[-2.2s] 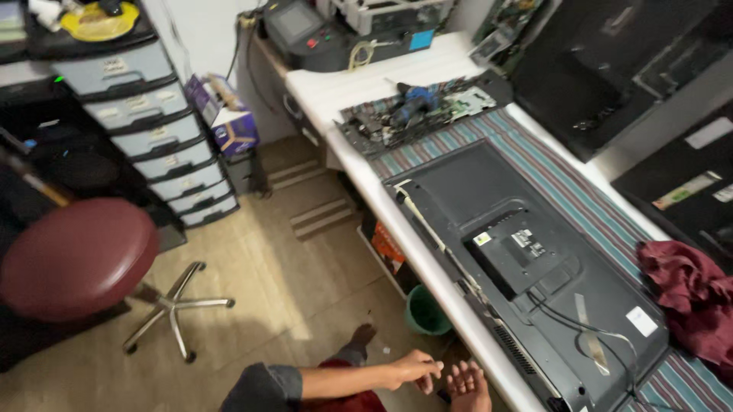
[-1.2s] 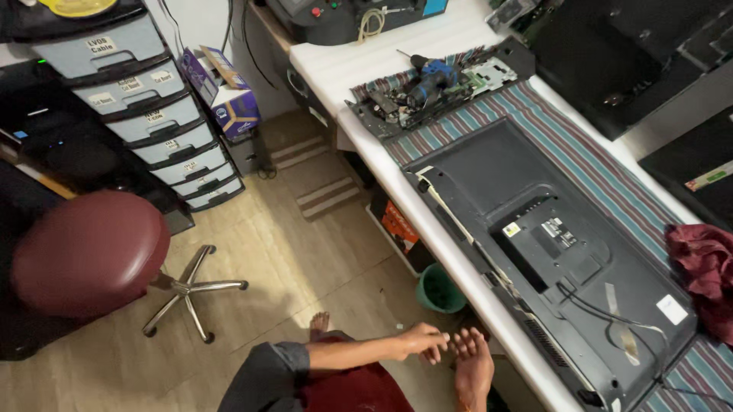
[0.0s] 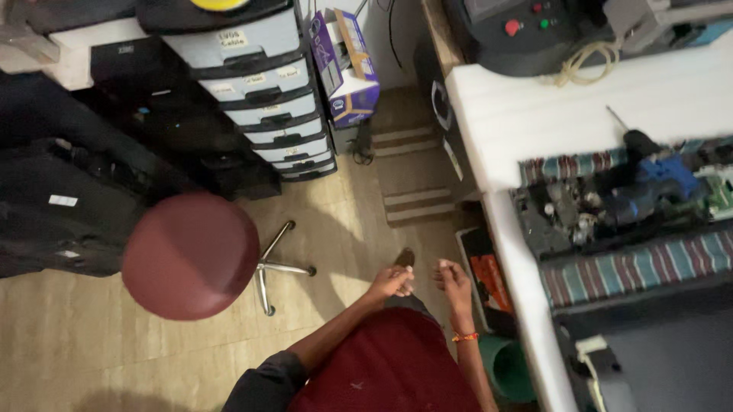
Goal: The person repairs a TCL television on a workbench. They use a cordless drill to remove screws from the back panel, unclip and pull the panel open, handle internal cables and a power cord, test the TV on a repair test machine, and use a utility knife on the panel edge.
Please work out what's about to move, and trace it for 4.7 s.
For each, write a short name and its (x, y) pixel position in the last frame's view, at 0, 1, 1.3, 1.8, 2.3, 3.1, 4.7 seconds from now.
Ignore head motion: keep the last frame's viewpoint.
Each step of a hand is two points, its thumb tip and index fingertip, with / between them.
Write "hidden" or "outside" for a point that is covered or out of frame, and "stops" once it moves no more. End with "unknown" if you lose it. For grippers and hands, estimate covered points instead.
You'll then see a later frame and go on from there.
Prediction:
left hand: (414, 266)/(418, 273) outside outside outside outside outside unknown
right hand: (443, 261)/(437, 260) (465, 169)/(461, 173) (468, 166)/(464, 170) (461, 181)/(460, 182) (461, 136)/(510, 120) (401, 111)/(406, 96) unknown

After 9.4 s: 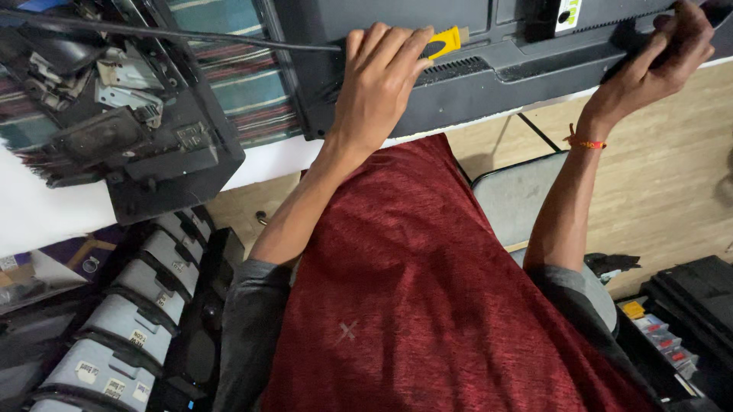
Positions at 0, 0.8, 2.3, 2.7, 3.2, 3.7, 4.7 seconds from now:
black HDMI cable with yellow plug: (235, 39) (240, 42) (374, 27) outside outside outside (377, 1)
wooden drawer with pink lining: hidden hidden hidden (716, 29) (666, 110) stops
white handheld magnifier: hidden hidden hidden hidden (711, 21) (680, 72) (651, 158)
left hand: (429, 65)/(429, 29) (427, 69)/(427, 32) (378, 36)/(369, 9) (318, 13)/outside (287, 13)/outside (283, 1)/outside outside
right hand: (666, 32)/(669, 12) (525, 68)/(526, 31) (658, 55)/(631, 46) outside (674, 87)/(670, 81) (641, 66)/(645, 59) (683, 155)/(692, 140)

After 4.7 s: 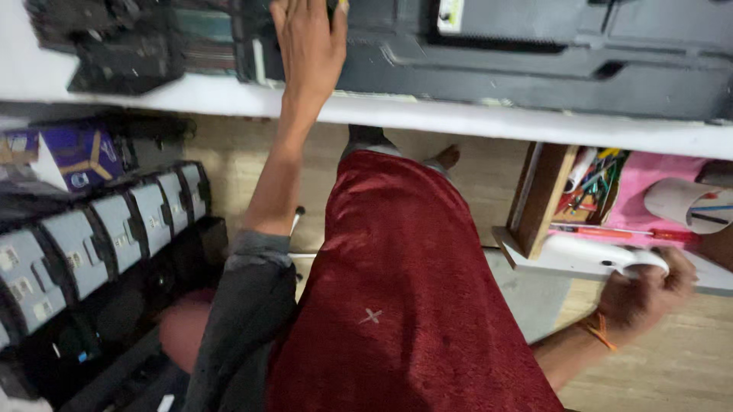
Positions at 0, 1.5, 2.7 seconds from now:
black HDMI cable with yellow plug: (339, 6) outside outside
white handheld magnifier: (605, 255) (447, 50) (421, 47)
left hand: (341, 2)/outside (378, 31)/(378, 4) (370, 29)/outside
right hand: (641, 263)/(655, 251) (447, 70)/(461, 76) (422, 78)/(421, 65)

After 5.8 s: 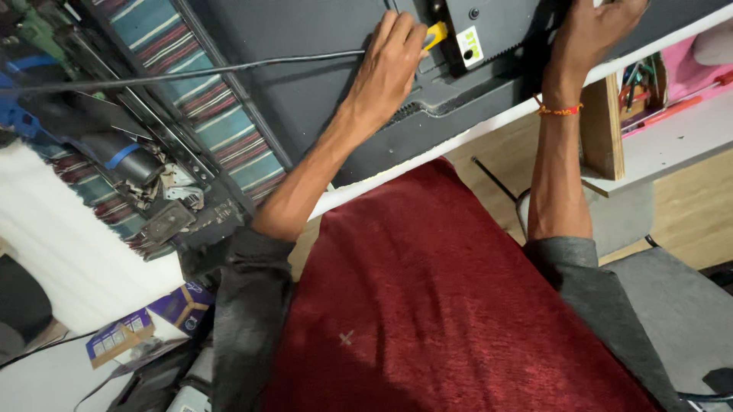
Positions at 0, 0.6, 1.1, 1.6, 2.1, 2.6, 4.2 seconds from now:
white handheld magnifier: hidden outside (672, 105) (654, 93) (654, 93) (654, 93) hidden
left hand: (422, 55)/(422, 38) (416, 58)/(414, 11) (270, 153)/(259, 144) (272, 175)/(257, 172) (266, 161)/(265, 170) (274, 162)/(263, 164) (298, 121)/(285, 136)

